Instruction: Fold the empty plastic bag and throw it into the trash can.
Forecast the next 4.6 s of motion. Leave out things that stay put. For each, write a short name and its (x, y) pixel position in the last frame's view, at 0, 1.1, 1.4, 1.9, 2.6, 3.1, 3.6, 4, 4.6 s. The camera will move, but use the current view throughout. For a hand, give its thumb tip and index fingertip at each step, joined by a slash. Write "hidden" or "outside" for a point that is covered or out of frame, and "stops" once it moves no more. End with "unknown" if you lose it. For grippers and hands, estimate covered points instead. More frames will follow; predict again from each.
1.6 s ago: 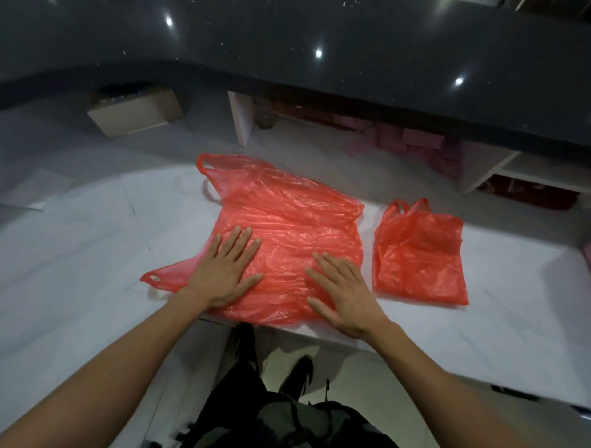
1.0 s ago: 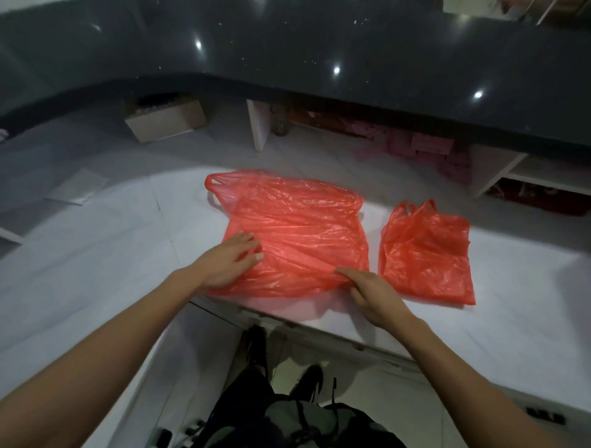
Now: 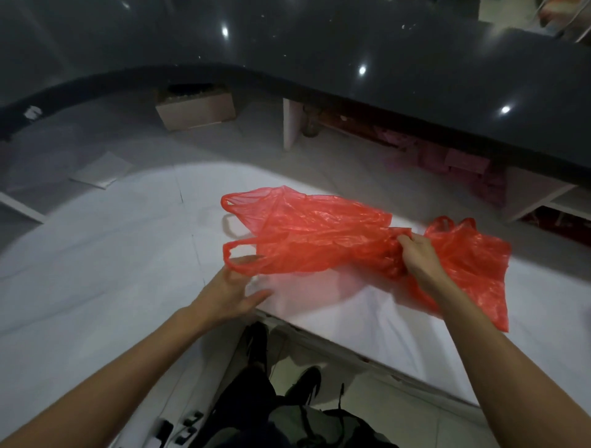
red plastic bag: (309, 236) (283, 223) (286, 219) (283, 227) (294, 213) (316, 245) (317, 242) (321, 250) (324, 249)
left hand: (275, 291)/(276, 257) (230, 230)/(234, 232) (284, 219)/(284, 196) (278, 225)/(275, 202) (295, 268)/(316, 239) (301, 282)/(314, 264) (300, 270)/(304, 276) (295, 256)/(282, 287) (325, 272)/(322, 239)
right hand: (402, 240)/(390, 249) (301, 219)/(301, 201) (297, 224)/(295, 204) (314, 201)/(312, 185) (334, 235)/(343, 223) (359, 258)/(360, 251) (351, 282)/(367, 241) (357, 256)/(358, 269) (347, 254)/(366, 232)

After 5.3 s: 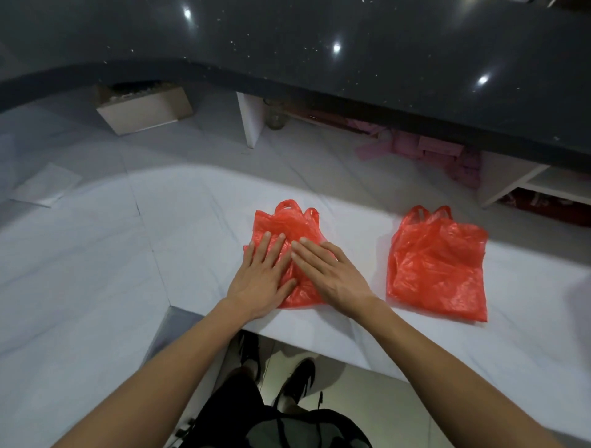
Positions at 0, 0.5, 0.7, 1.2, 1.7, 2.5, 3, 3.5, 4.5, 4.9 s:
red plastic bag: (289, 254) (291, 254) (295, 257) (293, 257) (294, 261) (284, 256) (282, 254) (308, 228) (448, 272) (463, 269)
red plastic bag: (438, 265) (438, 265) (438, 265) (438, 265) (438, 265) (438, 265) (438, 265) (438, 265) (438, 265) (456, 249)
left hand: (295, 277)/(290, 241) (294, 276)/(289, 244) (293, 277)/(288, 244) (286, 283)/(285, 252) (263, 265)/(262, 278) (252, 267)/(262, 237) (271, 285)/(273, 246) (277, 232)/(295, 220) (427, 298)/(439, 262) (439, 274)/(447, 265)
right hand: (314, 273)/(298, 249) (314, 266)/(312, 239) (316, 286)/(313, 254) (327, 283)/(320, 271) (338, 248)/(333, 246) (294, 262)/(289, 244) (292, 263)/(289, 238) (332, 252)/(320, 219) (462, 294)/(464, 261) (479, 296)/(467, 278)

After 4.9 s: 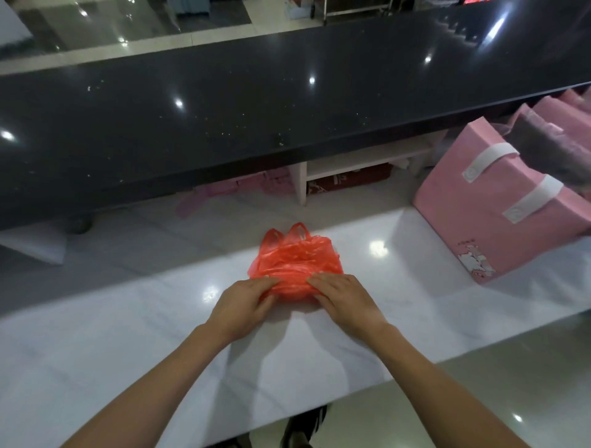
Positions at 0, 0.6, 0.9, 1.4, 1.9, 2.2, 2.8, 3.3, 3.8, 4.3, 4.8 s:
red plastic bag: (295, 254) (299, 277) (301, 273) (298, 271) (320, 289) (382, 316) outside outside outside outside outside
left hand: (273, 294)/(283, 279) (277, 270)/(276, 264) (277, 269)/(277, 260) (271, 305)/(280, 274) (282, 300)/(303, 281) (351, 321)/(368, 306) outside outside outside outside outside
right hand: (316, 292)/(308, 278) (315, 285)/(306, 271) (315, 301)/(303, 274) (313, 291)/(303, 266) (333, 323)/(333, 289) (405, 349)/(409, 322) outside outside outside outside outside

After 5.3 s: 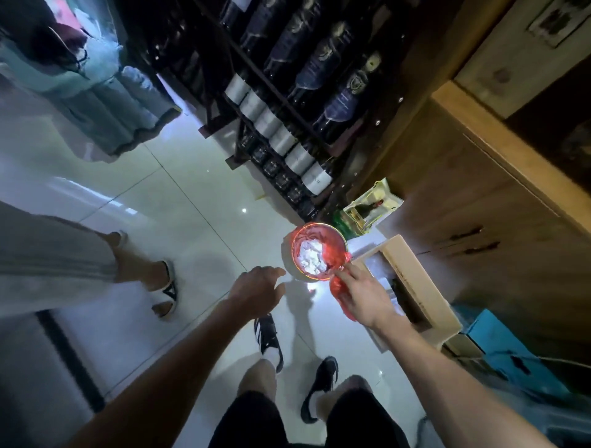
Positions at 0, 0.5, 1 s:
red plastic bag: (342, 294) (334, 264) (317, 260)
left hand: (284, 283)/(282, 270) (288, 265)/(287, 258) (286, 269)/(287, 264)
right hand: (341, 295)/(335, 276) (336, 267)/(333, 257) (309, 254)/(311, 244)

